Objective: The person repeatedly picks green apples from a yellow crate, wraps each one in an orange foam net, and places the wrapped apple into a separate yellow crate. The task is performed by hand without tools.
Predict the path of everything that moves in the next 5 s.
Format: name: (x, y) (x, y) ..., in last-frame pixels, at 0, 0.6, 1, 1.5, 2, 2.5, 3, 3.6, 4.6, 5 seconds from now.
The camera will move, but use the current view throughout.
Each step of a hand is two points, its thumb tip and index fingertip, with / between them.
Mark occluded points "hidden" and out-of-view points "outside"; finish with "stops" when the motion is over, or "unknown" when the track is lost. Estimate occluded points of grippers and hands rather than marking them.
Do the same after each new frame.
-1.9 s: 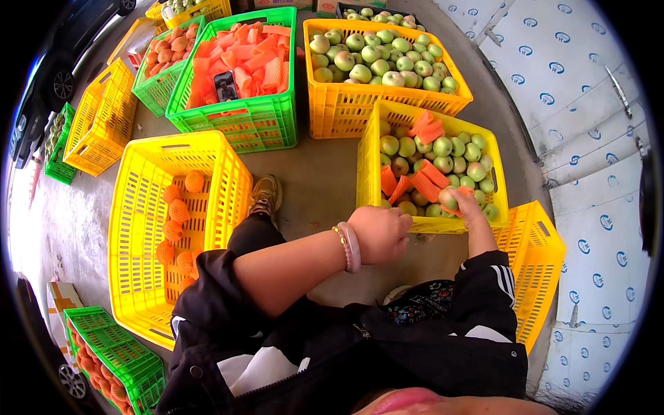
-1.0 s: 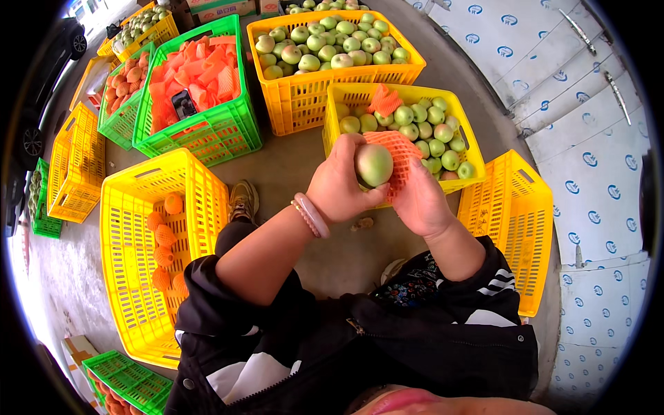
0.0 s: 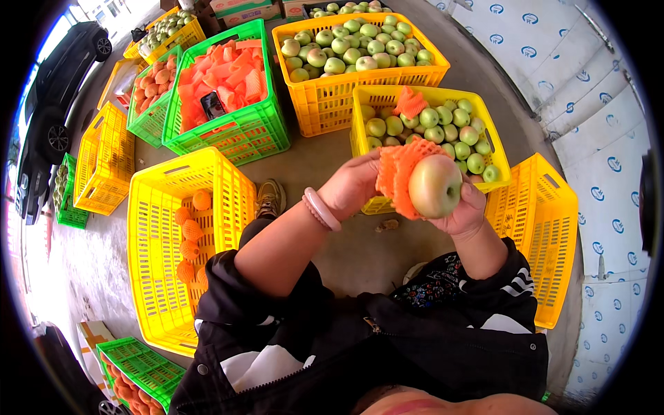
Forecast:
green apple: (435, 187) (401, 173) (395, 159) (348, 148) (346, 150) (181, 187) hidden hidden hidden hidden
orange foam net: (400, 176) (400, 148) (395, 159) (348, 148) (346, 150) (181, 187) hidden hidden hidden hidden
orange foam net: (419, 157) (419, 157) (419, 157) (419, 157) (419, 157) (419, 146) (386, 146) (406, 158) (390, 157) (443, 139)
left hand: (385, 157)/(402, 150) (374, 161)/(365, 165) (399, 172)/(384, 152) (347, 135)/(346, 124) (334, 131)/(345, 128) (185, 179)/(175, 185) (230, 254)/(227, 252) (428, 171)/(404, 152) (394, 181)/(392, 174) (400, 184)/(399, 167)
right hand: (466, 186)/(424, 154) (410, 179)/(407, 142) (392, 181)/(410, 138) (423, 160)/(428, 150) (426, 180)/(428, 167) (424, 157)/(433, 148) (407, 177)/(408, 153) (420, 154)/(419, 151) (418, 165)/(403, 155) (416, 153)/(424, 148)

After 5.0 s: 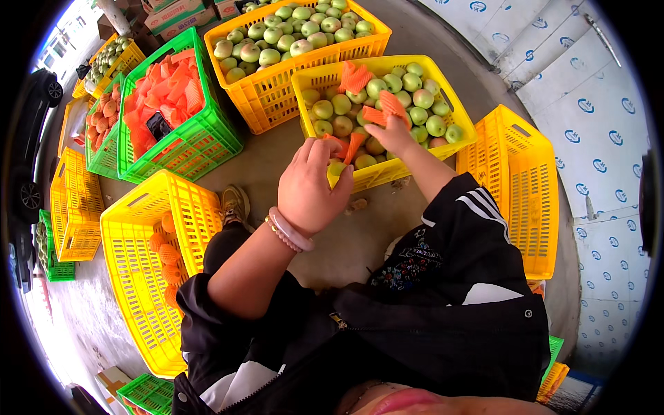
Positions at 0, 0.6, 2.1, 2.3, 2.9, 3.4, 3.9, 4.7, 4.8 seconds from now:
green apple: hidden (403, 141) (383, 152) (406, 182) (341, 149) (331, 134) (229, 117) hidden hidden
orange foam net: (393, 108) (408, 126) (346, 147) (364, 172) (333, 137) (330, 135) (230, 117) hidden hidden
left hand: (345, 168)/(339, 151) (357, 198)/(350, 196) (305, 127)/(329, 115) (342, 182)/(370, 162) (312, 153)/(302, 156) (348, 155)/(332, 135) (223, 113)/(237, 99) (217, 287)/(203, 281) (215, 286)/(203, 280)
right hand: (366, 128)/(375, 121) (400, 150)/(405, 132) (413, 150)/(354, 126) (434, 181)/(366, 151) (348, 148)/(344, 113) (337, 164)/(342, 119) (350, 154)/(366, 99) (351, 161)/(352, 138) (343, 163)/(342, 140)

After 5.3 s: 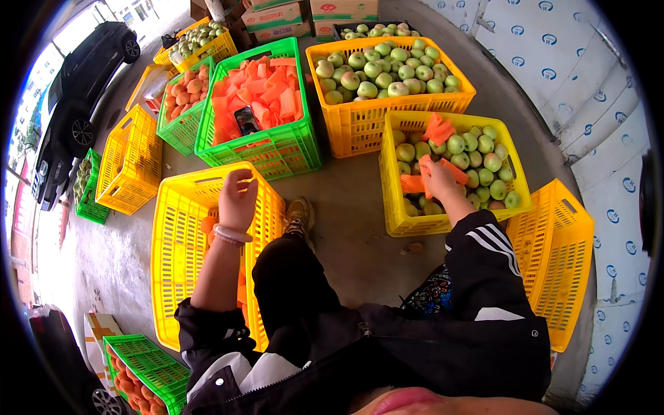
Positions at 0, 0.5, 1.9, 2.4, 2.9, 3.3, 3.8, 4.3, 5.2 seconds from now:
green apple: hidden hidden hidden hidden hidden (435, 204) (433, 189) (440, 205) (455, 204)
orange foam net: (426, 172) (417, 189) (466, 162) (449, 185) (426, 193) (444, 184) (447, 177) (456, 187) (427, 188)
left hand: (258, 183)/(253, 174) (419, 183)/(413, 186) (455, 270)/(455, 257) (399, 348)/(414, 334) (407, 269)/(409, 261) (411, 272)/(399, 253) (433, 217)/(424, 166) (435, 225)/(444, 180) (422, 195)/(422, 186)
right hand: (426, 174)/(425, 161) (424, 201)/(425, 182) (480, 154)/(461, 145) (438, 205)/(443, 192) (425, 211)/(424, 202) (440, 210)/(442, 193) (430, 197)/(428, 169) (444, 215)/(441, 178) (474, 211)/(447, 170)

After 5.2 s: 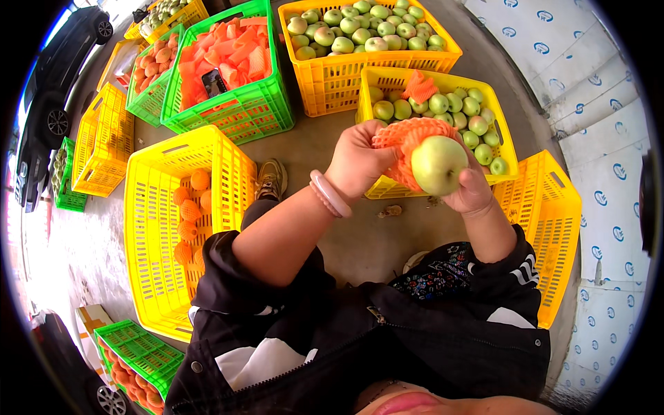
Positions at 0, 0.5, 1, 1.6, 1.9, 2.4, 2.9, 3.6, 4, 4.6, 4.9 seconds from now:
green apple: (439, 165) (432, 141) (389, 131) (190, 197) (207, 250) (202, 233) (199, 215) stops
orange foam net: (407, 143) (432, 141) (389, 131) (190, 197) (207, 250) (202, 233) (199, 215) stops
orange foam net: (393, 163) (393, 163) (393, 163) (393, 163) (393, 163) (392, 165) (409, 134) (419, 173) (399, 176) (393, 158) (392, 150)
left hand: (402, 152)/(401, 142) (423, 174)/(411, 163) (391, 130)/(397, 107) (175, 186)/(182, 187) (211, 248)/(213, 251) (217, 254)/(219, 258) (214, 227)/(221, 231) (413, 171)/(410, 159) (405, 161)/(396, 160) (387, 187)/(386, 176) (386, 185)/(387, 176)
right hand: (462, 173)/(431, 126) (417, 159)/(448, 125) (411, 192)/(435, 149) (418, 159)/(421, 142) (402, 170)/(403, 158) (395, 179)/(400, 172) (413, 143)/(414, 130) (425, 170)/(428, 135) (404, 179)/(409, 157) (401, 176)/(388, 179) (415, 150)/(396, 147)

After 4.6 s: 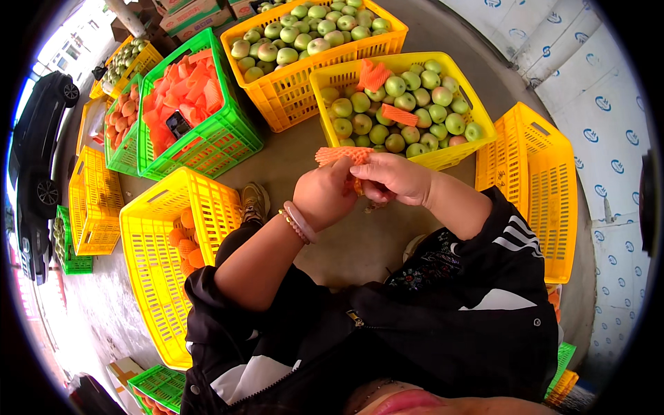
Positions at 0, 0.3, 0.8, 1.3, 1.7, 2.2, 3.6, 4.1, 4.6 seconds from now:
green apple: hidden hidden hidden hidden hidden (335, 125) (365, 185) (360, 143) (357, 133)
orange foam net: (344, 158) (340, 151) (341, 144) (366, 152) (368, 154) (342, 155) (341, 158) (356, 137) (354, 131)
left hand: (350, 187)/(346, 177) (349, 185)/(346, 176) (359, 195)/(353, 181) (374, 260)/(374, 252) (358, 255)/(354, 243) (339, 165)/(315, 121) (331, 184)/(350, 153) (335, 163)/(323, 167) (353, 176)/(343, 160)
right hand: (356, 174)/(347, 179) (362, 144)/(343, 147) (370, 126)/(341, 128) (366, 171)/(369, 156) (372, 170)/(369, 167) (347, 116)/(331, 117) (393, 183)/(346, 146) (359, 158)/(368, 117) (357, 155)/(371, 111)

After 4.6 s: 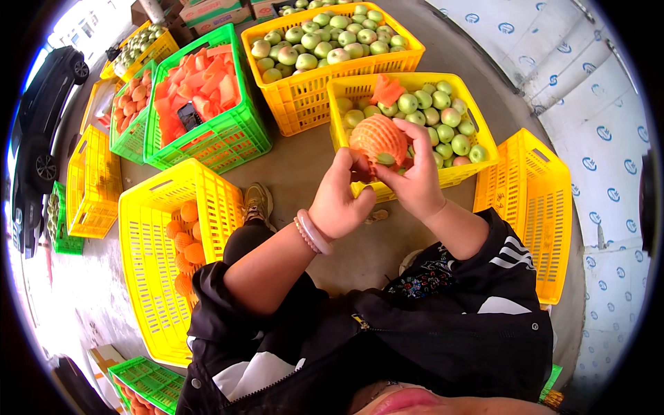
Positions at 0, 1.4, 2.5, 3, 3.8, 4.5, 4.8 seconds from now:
green apple: (379, 144) (369, 156) (372, 164) (368, 176) (371, 174) (369, 186) (376, 181)
orange foam net: (379, 142) (369, 156) (372, 164) (368, 176) (371, 174) (369, 186) (376, 181)
left hand: (371, 184)/(364, 169) (388, 183)/(360, 134) (369, 171)/(360, 155) (357, 155)/(350, 155) (377, 158)/(374, 149) (370, 155)/(360, 149) (382, 162)/(364, 137)
right hand: (376, 165)/(396, 125) (363, 193)/(383, 125) (403, 136)/(374, 132) (380, 166)/(359, 147) (393, 145)/(361, 145) (394, 159)/(375, 133) (398, 152)/(387, 129)

